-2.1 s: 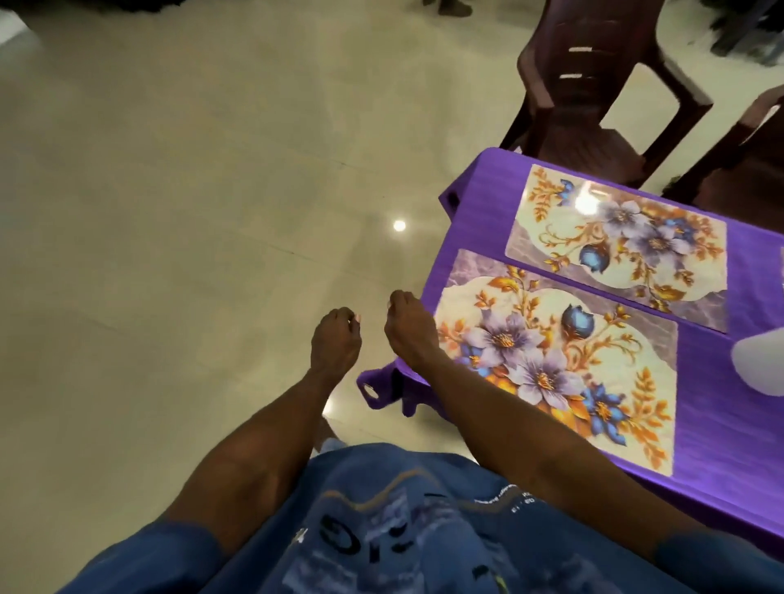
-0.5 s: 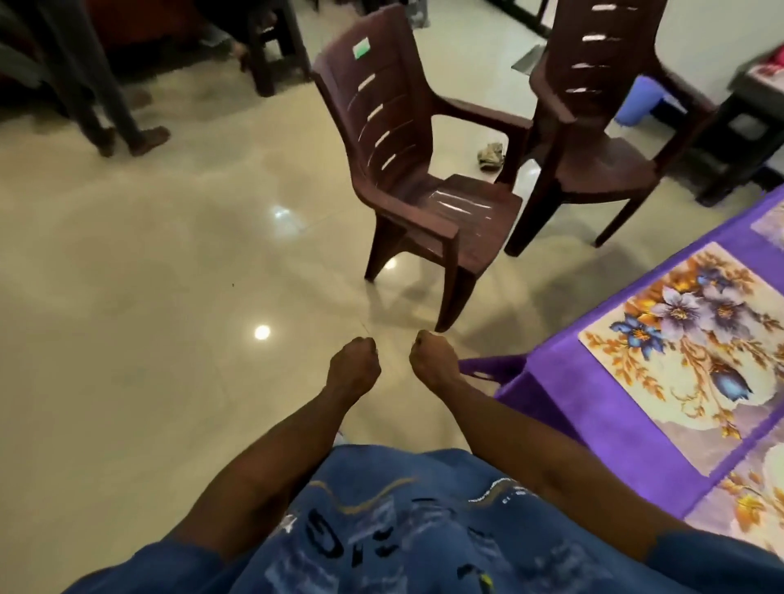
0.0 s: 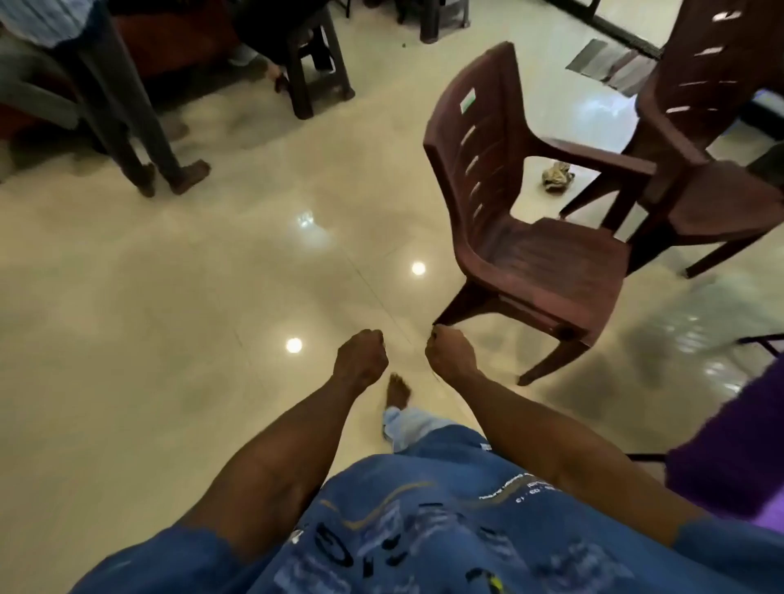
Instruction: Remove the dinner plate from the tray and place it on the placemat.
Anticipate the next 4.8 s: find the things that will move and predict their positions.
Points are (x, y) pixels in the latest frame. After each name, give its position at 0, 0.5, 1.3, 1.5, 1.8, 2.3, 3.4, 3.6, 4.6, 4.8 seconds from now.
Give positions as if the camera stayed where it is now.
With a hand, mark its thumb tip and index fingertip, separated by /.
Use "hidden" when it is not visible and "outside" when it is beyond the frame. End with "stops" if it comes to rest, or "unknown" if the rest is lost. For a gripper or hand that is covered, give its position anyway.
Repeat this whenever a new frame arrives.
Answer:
left hand: (377, 345)/(376, 349) (330, 186)/(330, 193) (415, 53)/(412, 59) (453, 32)/(452, 39) (501, 7)/(501, 14) outside outside outside outside outside
right hand: (438, 343)/(436, 345) (374, 183)/(374, 191) (434, 72)/(433, 78) (477, 51)/(474, 57) (530, 27)/(527, 34) outside outside outside outside outside

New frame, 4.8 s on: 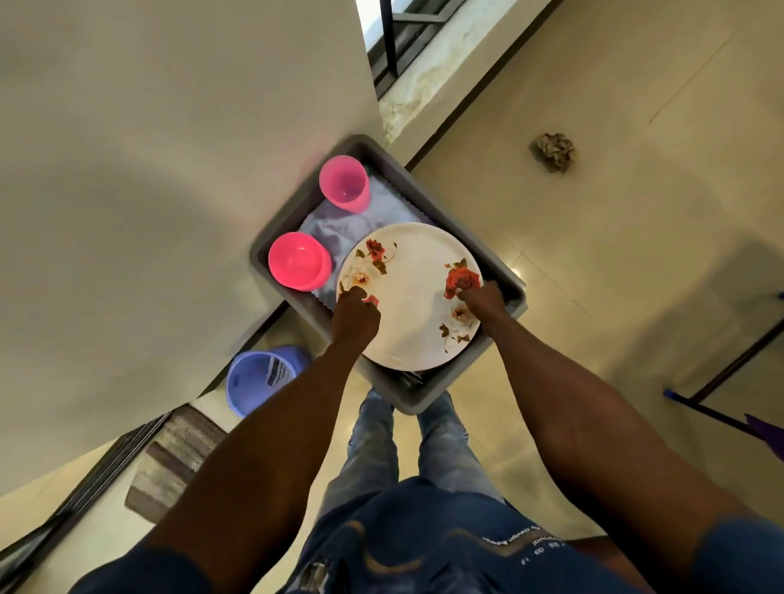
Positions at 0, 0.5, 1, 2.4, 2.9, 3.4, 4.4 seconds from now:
white dinner plate with rose pattern: (410, 296) (409, 295) (413, 297) outside outside outside outside
left hand: (373, 307)/(370, 306) (360, 296)/(350, 298) (350, 302)/(349, 305) outside/(771, 412) outside outside outside
right hand: (457, 294)/(482, 289) (465, 289)/(468, 291) (477, 292)/(471, 291) outside outside outside outside

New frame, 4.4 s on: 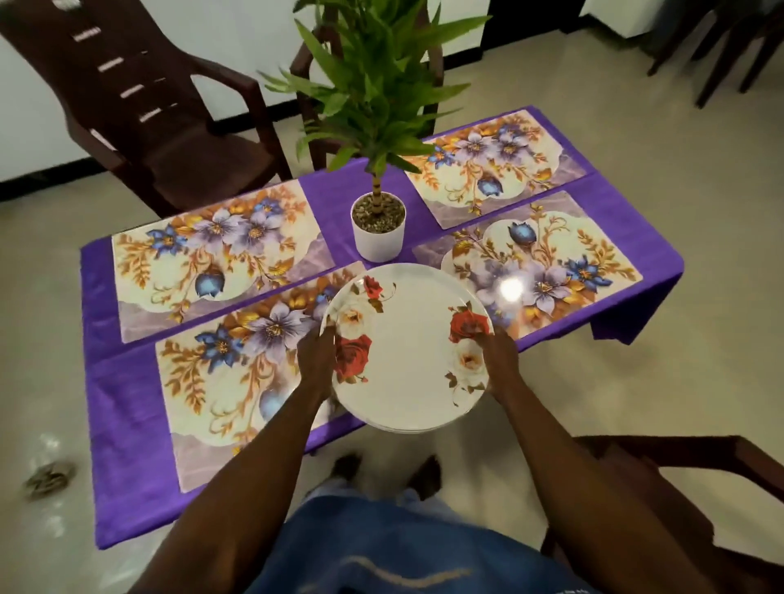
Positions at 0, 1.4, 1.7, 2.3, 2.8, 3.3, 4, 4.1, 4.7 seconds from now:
white dinner plate with rose pattern: (407, 347) (423, 326) (423, 327) (425, 327) (422, 329) (416, 333) (442, 309) (463, 294) (561, 249)
left hand: (334, 319)/(341, 335) (348, 322)/(347, 338) (350, 323)/(337, 338) (346, 343)/(343, 354) (345, 345)/(340, 361) (342, 345)/(330, 357) (357, 304)/(333, 318) (383, 287)/(365, 297) (504, 244)/(488, 255)
right hand: (469, 331)/(469, 331) (478, 288)/(478, 297) (474, 292)/(479, 290) (482, 288)/(483, 283) (476, 289)/(477, 281) (472, 294)/(480, 284) (506, 269)/(505, 262) (526, 257)/(525, 250) (608, 219)/(601, 218)

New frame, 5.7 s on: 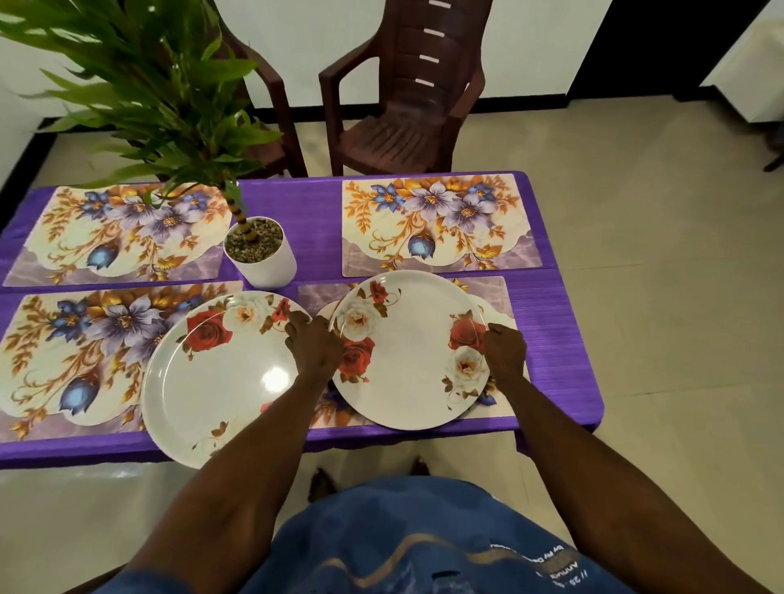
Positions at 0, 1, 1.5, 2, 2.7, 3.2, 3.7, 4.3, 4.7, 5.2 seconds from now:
white dinner plate with rose pattern: (232, 378) (232, 378) (232, 378) (232, 378) (228, 381) (230, 379) (223, 376) (95, 372) (2, 380) (32, 376)
left hand: (336, 330)/(324, 329) (335, 337)/(317, 334) (337, 339)/(315, 334) (311, 333)/(293, 319) (152, 371)/(131, 368) (140, 369)/(140, 379) (122, 367)/(128, 375) outside outside outside
right hand: (489, 332)/(482, 334) (481, 331)/(479, 332) (480, 332)/(479, 329) (411, 333)/(422, 311) (293, 364)/(309, 347) (297, 366)/(319, 354) (296, 349)/(315, 350) (177, 325)/(191, 314) (139, 336)/(150, 330) (144, 355)/(160, 349)

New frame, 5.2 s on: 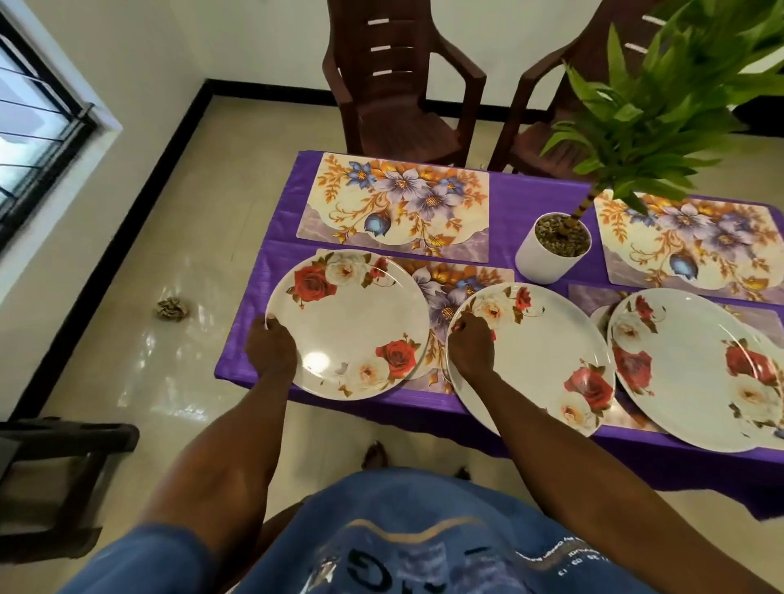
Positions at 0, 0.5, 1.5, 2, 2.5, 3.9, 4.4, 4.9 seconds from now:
white dinner plate with rose pattern: (348, 325) (366, 326) (361, 328) (361, 328) (379, 337) (403, 336) (396, 324) (396, 324)
white dinner plate with rose pattern: (530, 360) (530, 360) (523, 360) (459, 341) (311, 288) (347, 297) (326, 311) (280, 318)
left hand: (267, 316)/(268, 322) (297, 325)/(286, 333) (486, 356)/(462, 356) (405, 356)/(401, 365) (258, 343)/(262, 348) (289, 327)/(292, 338) (261, 341)/(259, 341) (185, 334)/(206, 324)
right hand: (457, 326)/(460, 322) (468, 330)/(473, 327) (575, 383)/(574, 380) (570, 352)/(568, 347) (437, 343)/(444, 343) (463, 336)/(476, 342) (414, 264)/(400, 273) (332, 262)/(331, 262)

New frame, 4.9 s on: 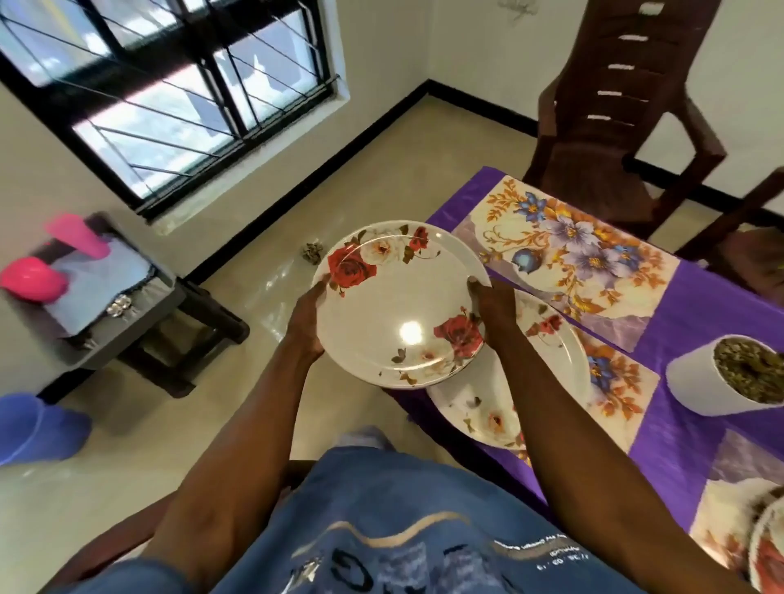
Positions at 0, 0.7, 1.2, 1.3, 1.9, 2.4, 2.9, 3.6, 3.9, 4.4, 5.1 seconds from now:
white dinner plate with rose pattern: (402, 304) (292, 200) (319, 155) (331, 146) (444, 104) (534, 114) (554, 169) (569, 229) (581, 227) (581, 237) (568, 238)
left hand: (331, 280)/(348, 280) (225, 182)/(255, 187) (272, 125)/(295, 141) (284, 106)/(305, 129) (423, 70)/(427, 85) (553, 82)/(549, 90) (603, 154)/(596, 154) (649, 253)/(645, 267) (652, 265)/(645, 260) (650, 274)/(645, 265) (634, 271)/(629, 272)
right hand: (473, 277)/(471, 277) (347, 181)/(355, 188) (373, 153)/(375, 157) (384, 149)/(385, 153) (486, 117)/(487, 124) (539, 138)/(537, 150) (523, 188)/(516, 197) (508, 213)/(502, 219) (522, 205)/(520, 208) (522, 216)/(513, 223) (509, 217)/(504, 222)

